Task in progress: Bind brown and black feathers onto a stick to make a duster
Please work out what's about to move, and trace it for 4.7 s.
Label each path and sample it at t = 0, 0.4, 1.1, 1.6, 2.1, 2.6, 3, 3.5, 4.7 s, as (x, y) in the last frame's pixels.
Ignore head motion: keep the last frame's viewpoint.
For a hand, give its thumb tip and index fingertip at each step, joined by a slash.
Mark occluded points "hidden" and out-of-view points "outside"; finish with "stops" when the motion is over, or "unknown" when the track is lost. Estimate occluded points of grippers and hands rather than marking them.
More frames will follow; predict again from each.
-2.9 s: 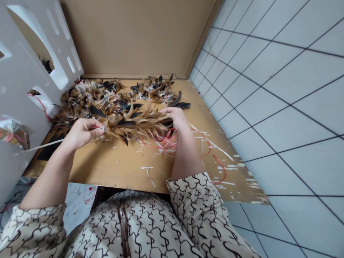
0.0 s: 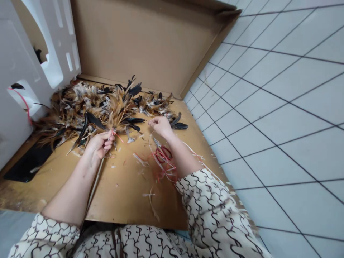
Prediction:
feather duster on a stick: (118, 115) (117, 113) (115, 114) (120, 118) (122, 119) (127, 121) (128, 121) (125, 119) (146, 129)
red string: (161, 166) (161, 166) (161, 166) (161, 166) (161, 166) (161, 166) (161, 166) (178, 173) (193, 183)
small brown feather tuft: hidden (153, 104) (154, 98) (119, 129) (119, 132) (123, 132) (124, 132) (121, 130) hidden
left hand: (112, 133)/(114, 133) (112, 131)/(112, 131) (112, 131)/(112, 131) (118, 134)/(115, 136) (119, 135)/(117, 138) (123, 135)/(121, 141) (123, 136)/(121, 140) (120, 133)/(118, 138) (123, 149)/(127, 145)
right hand: (148, 123)/(146, 125) (140, 109)/(141, 110) (148, 103)/(147, 105) (116, 137)/(116, 142) (116, 139)/(117, 144) (118, 139)/(118, 146) (118, 139)/(124, 141) (119, 140)/(117, 143) (130, 138)/(128, 142)

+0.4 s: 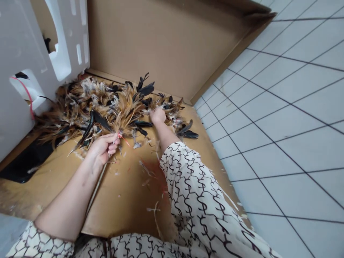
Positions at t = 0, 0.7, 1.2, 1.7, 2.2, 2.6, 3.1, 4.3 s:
feather duster on a stick: (126, 116) (124, 117) (130, 123) (131, 124) (136, 126) (137, 127) (135, 123) (157, 138)
red string: (156, 174) (156, 174) (156, 174) (156, 174) (156, 174) (156, 174) (190, 193) (208, 209)
small brown feather tuft: (164, 108) (168, 102) (127, 135) (127, 137) (131, 137) (132, 138) (129, 136) hidden
left hand: (118, 135)/(119, 136) (119, 135)/(118, 136) (125, 140)/(122, 143) (126, 141)/(124, 145) (131, 142)/(129, 148) (131, 143)/(129, 148) (128, 140)/(125, 145) (129, 157)/(133, 152)
right hand: (149, 111)/(150, 113) (160, 107)/(158, 109) (123, 144)/(123, 149) (123, 145)/(123, 151) (124, 145)/(124, 152) (124, 144)/(130, 148) (125, 146)/(122, 149) (139, 147)/(136, 150)

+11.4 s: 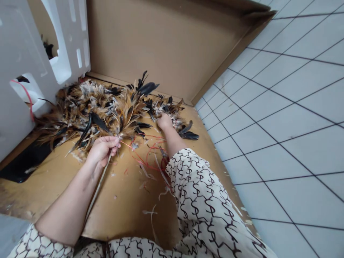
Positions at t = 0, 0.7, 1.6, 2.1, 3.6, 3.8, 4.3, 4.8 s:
feather duster on a stick: (125, 120) (123, 119) (123, 123) (126, 124) (127, 123) (127, 123) (131, 124) (125, 122)
red string: (150, 158) (150, 158) (150, 158) (150, 158) (150, 158) (150, 158) (150, 158) (185, 188)
small brown feather tuft: (160, 110) (145, 130) (119, 141) (122, 141) (122, 138) (122, 139) (127, 138) hidden
left hand: (123, 140)/(120, 140) (120, 140)/(118, 141) (121, 142)/(118, 141) (124, 143)/(119, 144) (123, 142)/(119, 143) (124, 142)/(120, 143) (128, 143)/(123, 146) (121, 139)/(117, 142)
right hand: (159, 119)/(158, 115) (156, 132)/(148, 130) (127, 143)/(126, 139) (118, 143)/(123, 143) (119, 144)/(123, 148) (118, 145)/(123, 147) (123, 143)/(128, 146) (120, 147)/(121, 151)

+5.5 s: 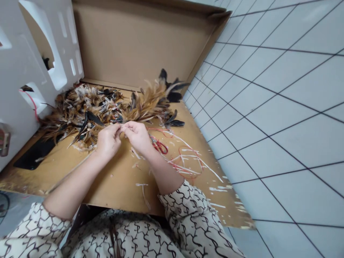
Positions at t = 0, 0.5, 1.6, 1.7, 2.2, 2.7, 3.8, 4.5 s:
feather duster on a stick: (137, 113) (138, 118) (134, 131) (132, 131) (121, 112) (132, 111) (123, 112) (116, 112)
red string: (175, 158) (173, 153) (163, 139) (163, 138) (157, 157) (168, 151) (164, 150) (159, 148)
left hand: (120, 130)/(125, 129) (121, 134)/(123, 131) (117, 137)/(115, 139) (115, 136)/(113, 137) (109, 127)/(106, 126) (120, 125)/(117, 127) (115, 126)/(112, 127) (109, 124)/(105, 128)
right hand: (123, 128)/(121, 131) (125, 127)/(124, 129) (171, 114)/(173, 108) (173, 115)/(174, 110) (153, 126)/(149, 126) (118, 129)/(116, 130) (115, 131)/(111, 133) (112, 139)/(108, 143)

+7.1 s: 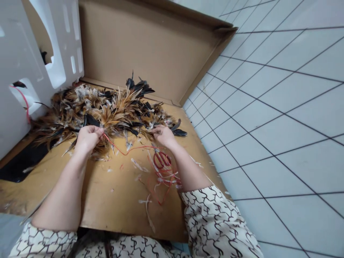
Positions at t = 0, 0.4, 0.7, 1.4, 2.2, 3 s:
feather duster on a stick: (114, 117) (113, 116) (114, 116) (121, 121) (125, 122) (122, 120)
small brown feather tuft: (147, 133) (145, 134) (149, 119) (123, 139) (122, 137) (119, 133)
left hand: (105, 129)/(103, 133) (104, 129)/(102, 134) (105, 129)/(102, 134) (114, 134)/(110, 138) (116, 137)/(112, 140) (110, 132)/(109, 136)

